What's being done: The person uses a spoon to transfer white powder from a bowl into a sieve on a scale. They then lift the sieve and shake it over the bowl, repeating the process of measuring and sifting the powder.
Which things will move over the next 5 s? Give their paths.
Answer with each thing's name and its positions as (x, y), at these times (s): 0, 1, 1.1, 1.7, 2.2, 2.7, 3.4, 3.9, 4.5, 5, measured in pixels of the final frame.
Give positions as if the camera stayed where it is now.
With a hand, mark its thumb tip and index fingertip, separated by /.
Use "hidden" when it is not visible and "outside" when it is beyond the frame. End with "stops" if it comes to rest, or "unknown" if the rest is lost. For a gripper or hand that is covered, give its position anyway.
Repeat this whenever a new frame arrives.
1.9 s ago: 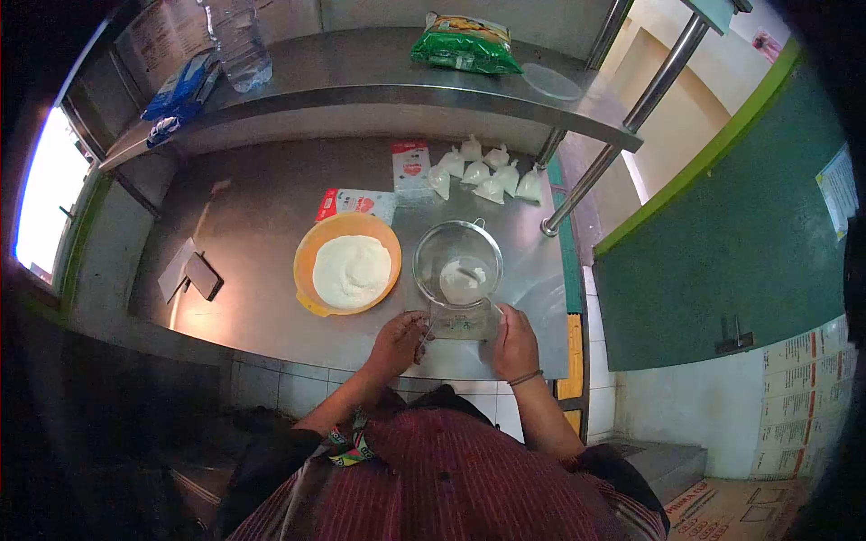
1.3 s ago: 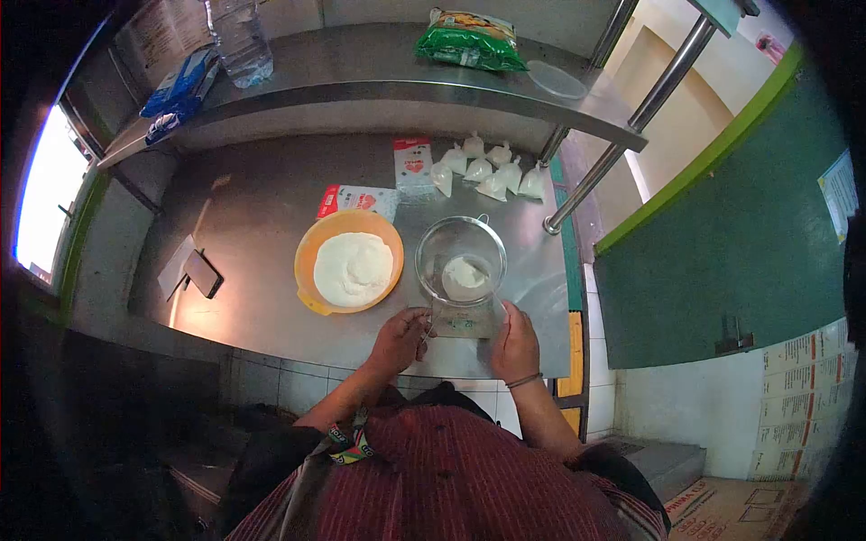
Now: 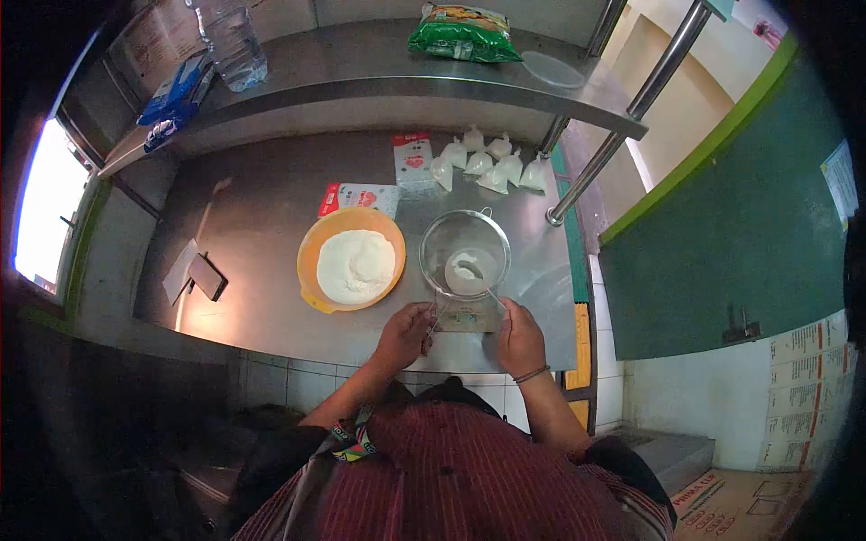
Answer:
metal spoon: (484, 285) (484, 280) (479, 284) (486, 281) (485, 281) (486, 286) (498, 273) (478, 291) (497, 278) (488, 283)

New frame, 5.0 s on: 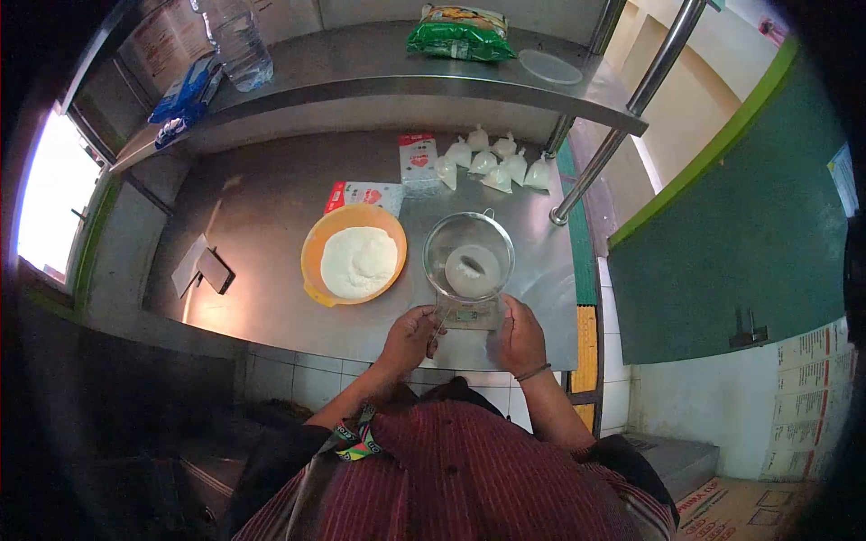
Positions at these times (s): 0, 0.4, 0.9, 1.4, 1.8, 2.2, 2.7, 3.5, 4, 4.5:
metal spoon: (486, 279) (497, 273) (495, 277) (503, 275) (500, 273) (498, 267) (499, 270) (502, 269) (498, 272) (495, 272)

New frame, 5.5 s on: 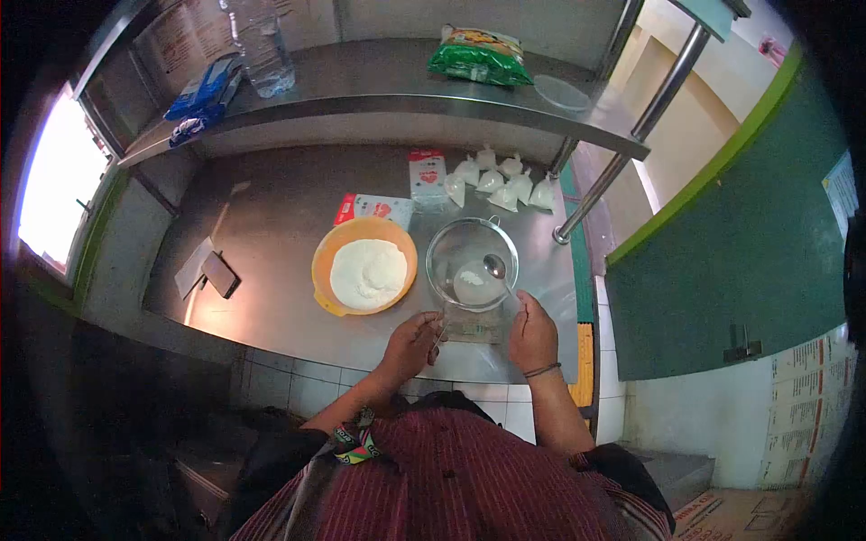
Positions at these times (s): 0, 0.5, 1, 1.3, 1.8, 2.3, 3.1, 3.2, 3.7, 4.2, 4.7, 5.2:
metal mesh sieve: (472, 264) (383, 245) (347, 239) (333, 239) (326, 236) (320, 235) (344, 237) (341, 231) (332, 235) (329, 236) (347, 247) (315, 235)
metal spoon: (505, 281) (409, 247) (353, 223) (344, 220) (349, 223) (365, 234) (383, 267) (386, 266) (392, 264) (385, 277) (386, 285) (388, 286)
left hand: (435, 321)/(443, 316) (356, 304)/(366, 300) (312, 292)/(327, 292) (295, 286)/(312, 284) (289, 287)/(309, 284) (290, 290)/(309, 286) (297, 285)/(314, 277) (296, 282)/(310, 268) (286, 286)/(295, 269) (284, 285)/(295, 277) (303, 300)/(316, 299) (294, 288)/(315, 288)
right hand: (524, 305)/(522, 290) (435, 266)/(434, 254) (376, 242)/(377, 231) (361, 243)/(366, 234) (365, 248)/(369, 239) (381, 256)/(384, 247) (394, 284)/(398, 273) (397, 283)/(401, 271) (400, 281)/(406, 266) (398, 290)/(404, 282) stops

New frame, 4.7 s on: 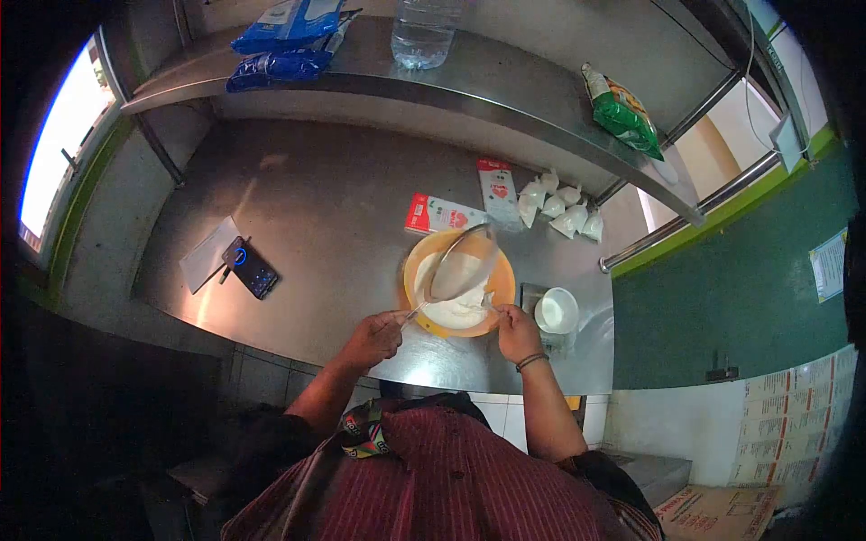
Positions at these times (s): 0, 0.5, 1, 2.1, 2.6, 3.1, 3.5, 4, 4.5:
metal mesh sieve: (460, 264) (417, 244) (443, 242) (434, 242) (441, 256) (508, 274) (561, 296) (575, 302) (575, 302)
metal spoon: (486, 304) (488, 305) (488, 303) (491, 303) (493, 292) (524, 298) (573, 317) (587, 320) (589, 321)
left hand: (402, 317)/(413, 315) (389, 302)/(407, 302) (402, 303)/(408, 296) (385, 308)/(380, 291) (393, 317)/(387, 297) (452, 330)/(446, 314) (512, 343)/(507, 325) (537, 352)/(530, 336) (541, 355)/(535, 340)
right hand: (505, 309)/(501, 306) (505, 311)/(501, 306) (505, 308)/(503, 307) (518, 317)/(508, 314) (525, 310)/(514, 305) (552, 317)/(541, 311) (593, 336)/(585, 329) (605, 336)/(597, 330) (602, 336)/(597, 325)

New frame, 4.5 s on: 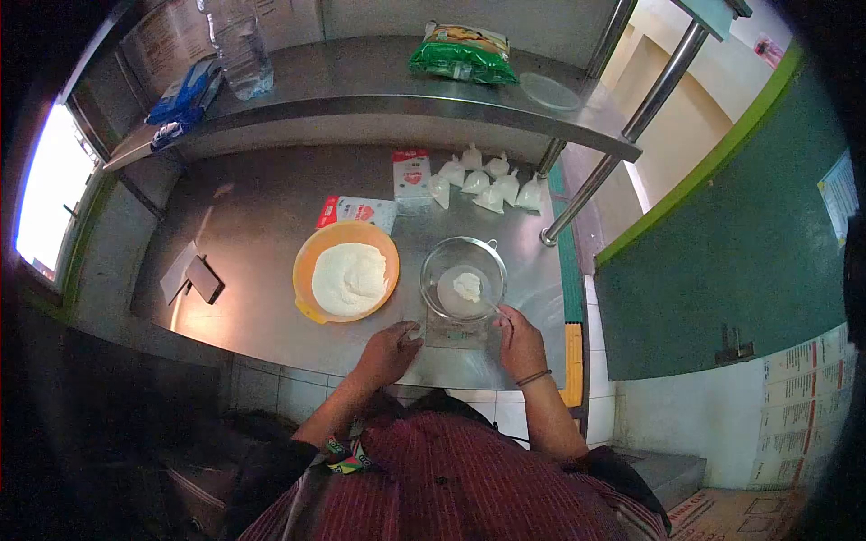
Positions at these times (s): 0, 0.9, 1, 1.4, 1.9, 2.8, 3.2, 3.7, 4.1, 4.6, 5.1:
right hand: (506, 317)/(501, 305) (510, 320)/(505, 305) (509, 320)/(505, 306) (499, 333)/(494, 319) (508, 317)/(507, 304) (512, 319)/(510, 305) (496, 337)/(491, 322) (503, 326)/(501, 311) (499, 330)/(497, 317) (494, 331)/(491, 316) (509, 323)/(509, 308)

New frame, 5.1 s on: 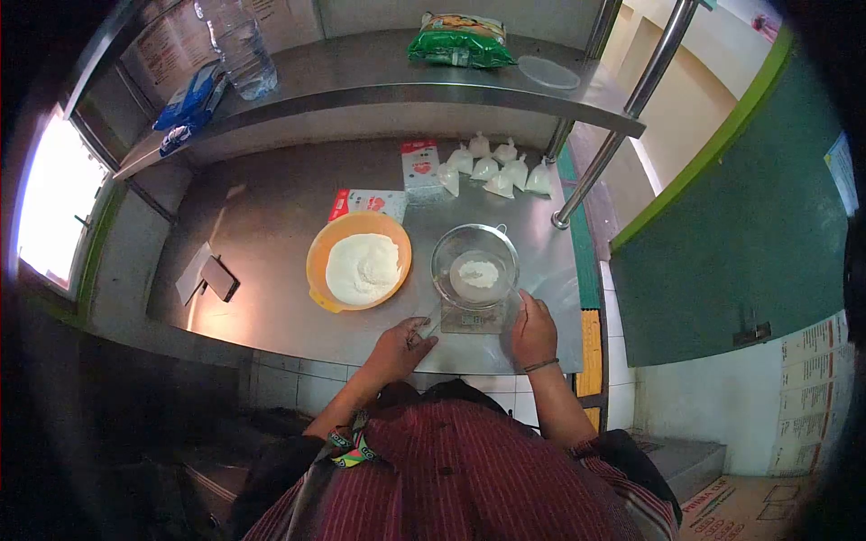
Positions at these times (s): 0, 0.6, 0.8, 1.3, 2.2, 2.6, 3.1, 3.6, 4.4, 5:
metal spoon: (503, 284) (493, 285) (498, 279) (495, 286) (485, 297) (501, 279) (500, 276) (387, 261) (462, 258) (484, 281)
right hand: (522, 304)/(523, 289) (513, 303)/(509, 290) (518, 300)/(515, 289) (516, 310)/(513, 297) (507, 322)/(503, 307) (520, 301)/(521, 286) (521, 305)/(519, 289) (409, 265)/(407, 263) (491, 282)/(487, 269) (510, 305)/(509, 292)

